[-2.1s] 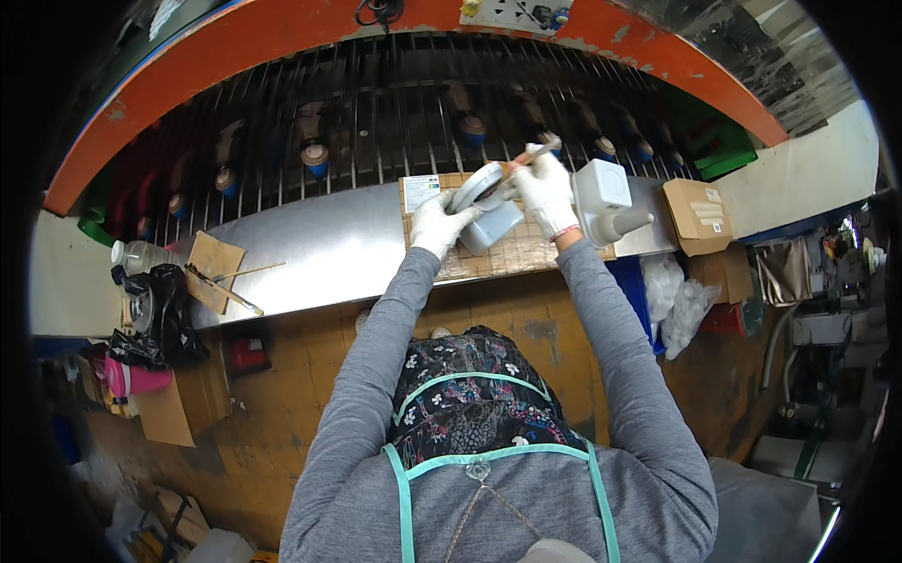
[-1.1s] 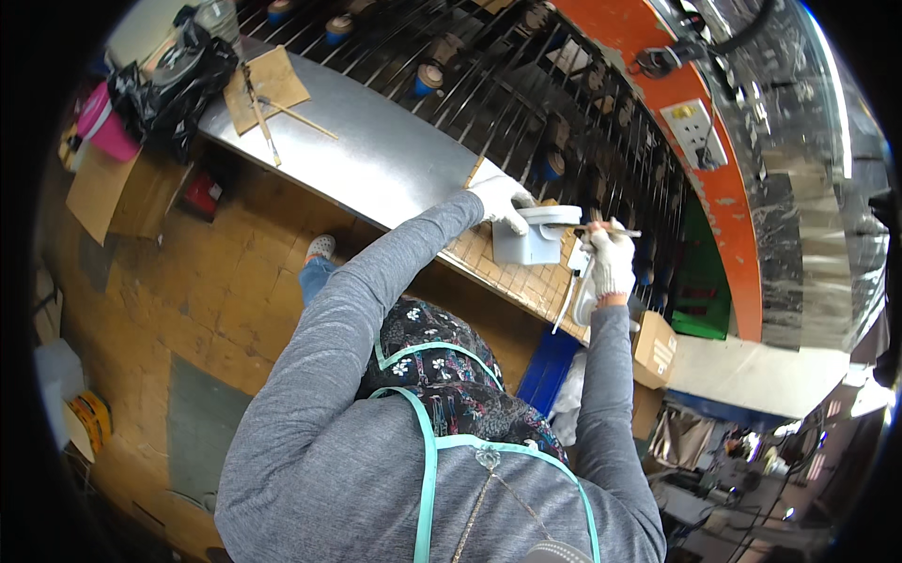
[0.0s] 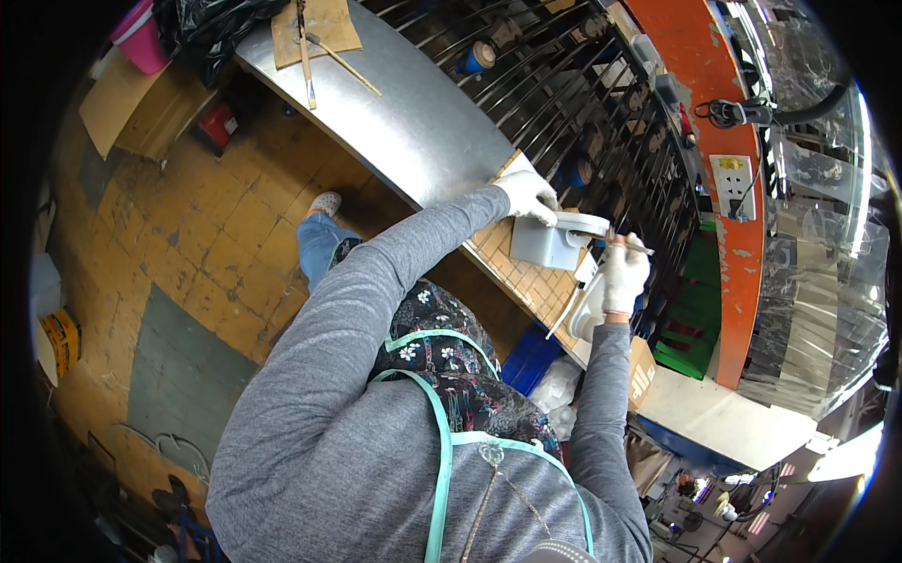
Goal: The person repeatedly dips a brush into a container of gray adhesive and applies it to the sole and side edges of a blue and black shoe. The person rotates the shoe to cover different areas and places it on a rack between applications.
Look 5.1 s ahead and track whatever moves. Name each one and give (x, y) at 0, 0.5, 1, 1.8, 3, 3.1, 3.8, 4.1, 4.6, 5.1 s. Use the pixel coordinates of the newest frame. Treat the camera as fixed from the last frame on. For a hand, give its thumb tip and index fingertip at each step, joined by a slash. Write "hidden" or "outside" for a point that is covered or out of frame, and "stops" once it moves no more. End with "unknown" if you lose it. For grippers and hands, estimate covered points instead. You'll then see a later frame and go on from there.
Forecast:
long wooden stick: (609, 241) (604, 242) (608, 248) (608, 250) (599, 244) (599, 243) (610, 241) (611, 241) (645, 277) (642, 287)
left hand: (549, 226)/(550, 212) (550, 229)/(548, 216) (547, 226)/(544, 214) (538, 223)/(536, 213) (537, 224)/(532, 210) (538, 222)/(533, 208) (529, 211)/(528, 202) (528, 209)/(528, 199) (525, 210)/(529, 193) (486, 200)/(484, 170)
right hand: (619, 236)/(615, 240) (615, 237)/(609, 241) (615, 241)/(612, 240) (618, 246)/(610, 247) (605, 238)/(602, 239) (606, 236)/(603, 238) (610, 235)/(611, 233) (611, 234)/(610, 230) (655, 274)/(658, 269) (660, 287)/(658, 283)

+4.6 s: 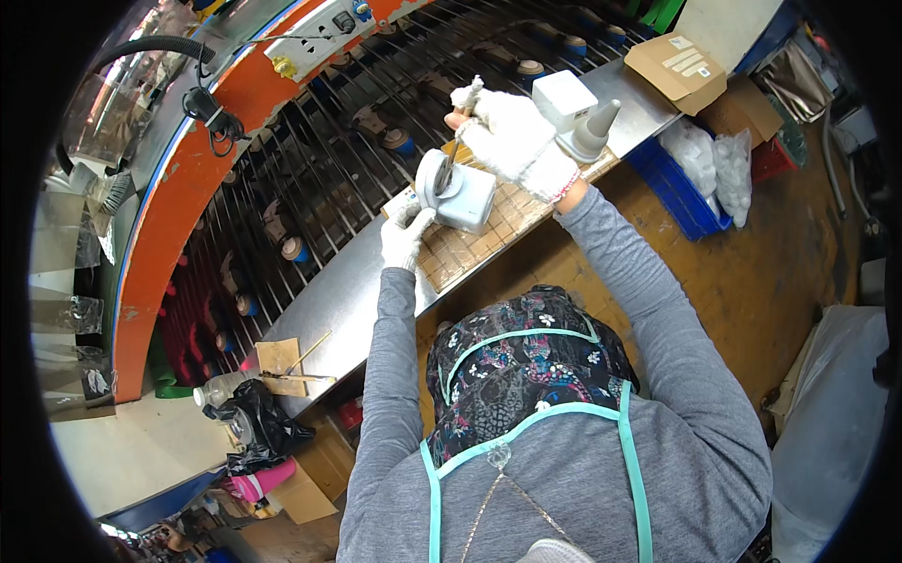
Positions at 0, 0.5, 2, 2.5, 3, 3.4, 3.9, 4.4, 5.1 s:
long wooden stick: (459, 134) (473, 136) (431, 174) (417, 194) (404, 196) (406, 200) (427, 209) (410, 207) (427, 210)
white glue brush with black bristles: hidden hidden (544, 173) (466, 196) (459, 203) (466, 194) (480, 178) (460, 197) (469, 188)
left hand: (433, 214)/(421, 202) (414, 261)/(392, 252) (422, 169)/(413, 160) (401, 197)/(389, 192) (381, 193)/(366, 195) (384, 203)/(370, 200) (418, 233)/(410, 216) (398, 221)/(385, 212) (408, 246)/(399, 235)
right hand: (450, 126)/(453, 108) (468, 115)/(475, 105) (553, 194)/(556, 181) (490, 219)/(484, 208) (476, 224)/(472, 219) (486, 218)/(485, 210) (509, 199)/(507, 191) (486, 216)/(484, 211) (493, 212)/(493, 208)

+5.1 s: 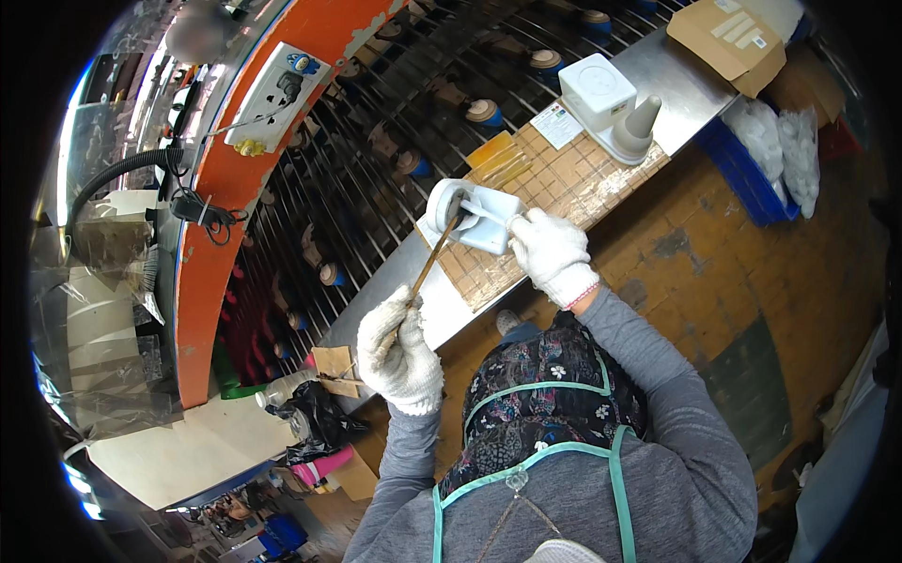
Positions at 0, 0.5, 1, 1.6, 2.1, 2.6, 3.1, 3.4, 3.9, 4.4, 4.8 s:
gray plastic glue dispenser: (474, 215) (474, 215) (474, 215) (474, 215) (474, 215) (474, 215) (474, 215) (474, 215) (474, 215) (496, 227) (483, 234)
long wooden stick: (424, 272) (443, 282) (432, 281) (402, 298) (364, 313) (357, 315) (340, 384) (334, 423) (334, 370) (342, 361) (345, 349)
white glue brush with black bristles: (489, 215) (487, 223) (482, 228) (465, 250) (489, 220) (509, 225) (607, 156) (596, 159) (604, 176) stops
left hand: (408, 311)/(395, 306) (442, 323)/(454, 311) (430, 316)/(422, 314) (391, 320)/(368, 318) (336, 349)/(324, 350) (323, 359)/(322, 355) (348, 410)/(343, 406) (373, 415)/(361, 414) (381, 362)/(371, 356) (372, 348)/(365, 341) (366, 356)/(348, 344)
right hand: (517, 239)/(518, 234) (533, 241)/(530, 231) (521, 244)/(520, 235) (508, 262)/(506, 253) (522, 240)/(523, 232) (548, 248)/(546, 235) (620, 174)/(623, 169) (629, 165)/(637, 158) (603, 209)/(611, 175) (540, 244)/(580, 168) (524, 250)/(573, 170)

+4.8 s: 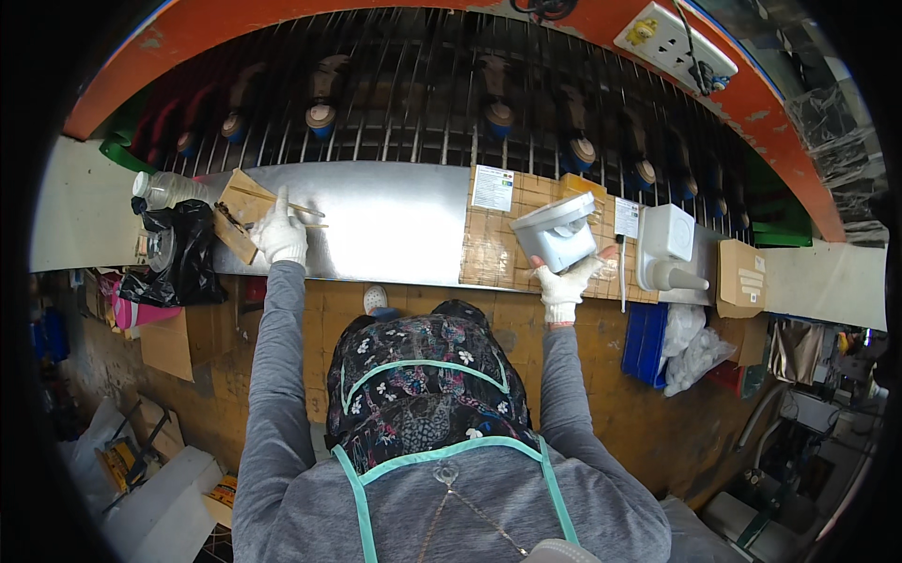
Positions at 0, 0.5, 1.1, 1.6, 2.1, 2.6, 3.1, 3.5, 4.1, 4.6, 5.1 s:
gray plastic glue dispenser: (557, 235) (544, 223) (865, 306) hidden (795, 291) (656, 242) (532, 193) (534, 198) (542, 201) stops
left hand: (291, 215)/(284, 189) (338, 254)/(327, 219) (379, 274)/(378, 239) (452, 246)/(468, 213) (452, 225)/(469, 194) (469, 271)/(479, 249) (463, 294)/(478, 261) (461, 291)/(475, 261) (452, 287)/(464, 258) (415, 270)/(415, 242) (278, 194)/(273, 178)
right hand: (537, 260)/(612, 247) (536, 249)/(605, 212) unknown

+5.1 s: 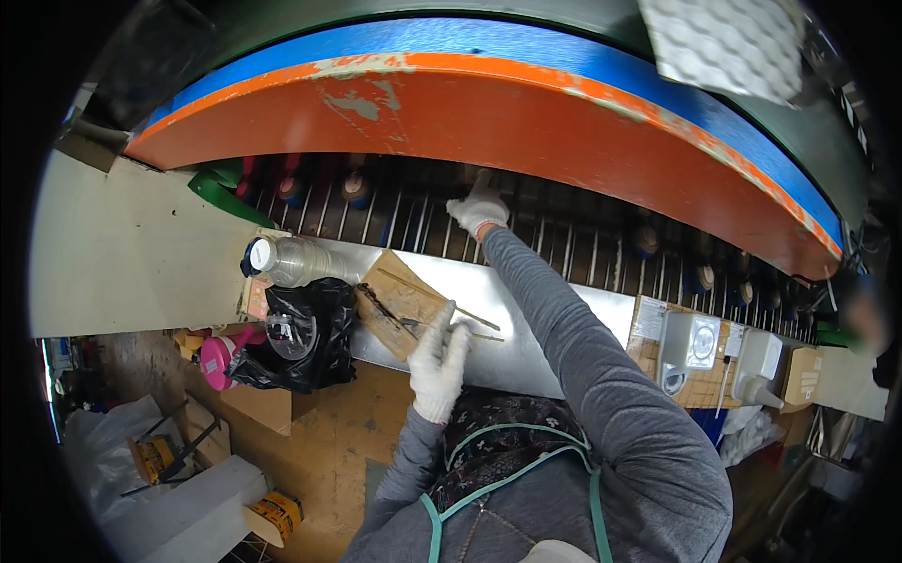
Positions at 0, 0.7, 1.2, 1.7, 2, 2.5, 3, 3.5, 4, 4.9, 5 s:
white glue brush with black bristles: (723, 384) (716, 382) (706, 375) (659, 371) (660, 377) (716, 381) (716, 404) (724, 395) (729, 401) (724, 419) (722, 419)
black-strapped sandal on blue last: (482, 180) (586, 390) (597, 431) (578, 414) (558, 413) (681, 427) (697, 445) (695, 443) (696, 434) (687, 446) (686, 447)
left hand: (463, 331)/(450, 304) (570, 402)/(584, 355) (571, 469)/(590, 402) (572, 479)/(547, 391) (565, 439)/(540, 387) (675, 416)/(688, 420) (686, 442)/(700, 455) (681, 439)/(698, 455) (682, 429)/(701, 447) (678, 439)/(695, 458) (678, 440)/(695, 458)
right hand: (449, 202)/(489, 171) (703, 389)/(706, 389) (706, 398)/(708, 396) (670, 392)/(674, 389) (674, 394)/(673, 394) (722, 416)/(730, 414) (726, 445)/(733, 435) (739, 432)/(755, 427) (752, 436)/(761, 435) (748, 453)/(761, 451) (746, 453)/(758, 451)

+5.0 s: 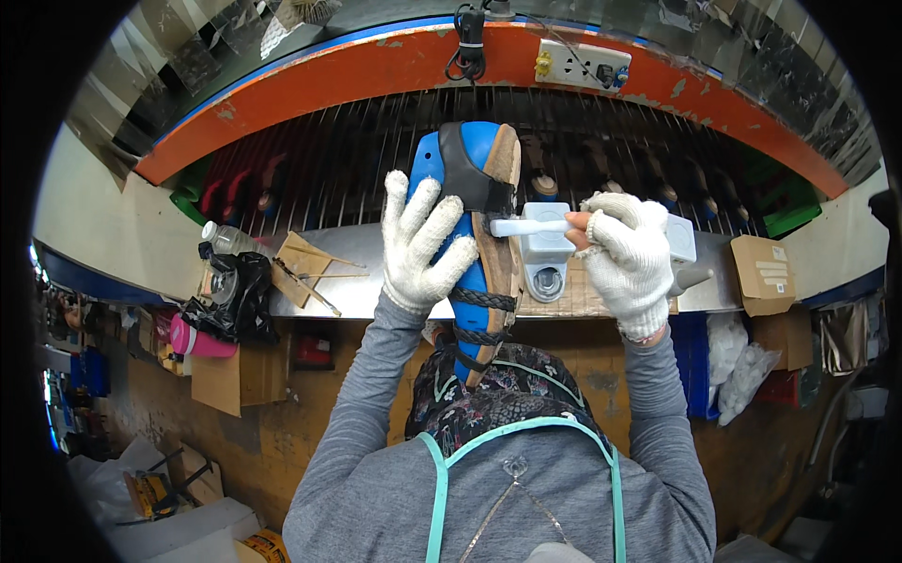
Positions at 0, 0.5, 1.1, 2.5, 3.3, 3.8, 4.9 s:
white glue brush with black bristles: (531, 227) (515, 255) (523, 213) (519, 285) (524, 277) (526, 256) (499, 229)
black-strapped sandal on blue last: (472, 249) (453, 235) (449, 218) (451, 231) (459, 234) (470, 236) (476, 249)
left hand: (466, 249)/(470, 245) (449, 234)/(447, 226) (454, 222)/(437, 206) (451, 226)/(435, 198) (447, 234)/(434, 198) (457, 233)/(446, 198) (492, 314)/(495, 265)
right hand: (570, 239)/(575, 222) (562, 269)/(558, 251) (553, 247)/(547, 239) (535, 304)/(531, 301) (542, 294)/(540, 291) (544, 272)/(545, 261) (524, 229)/(521, 213)

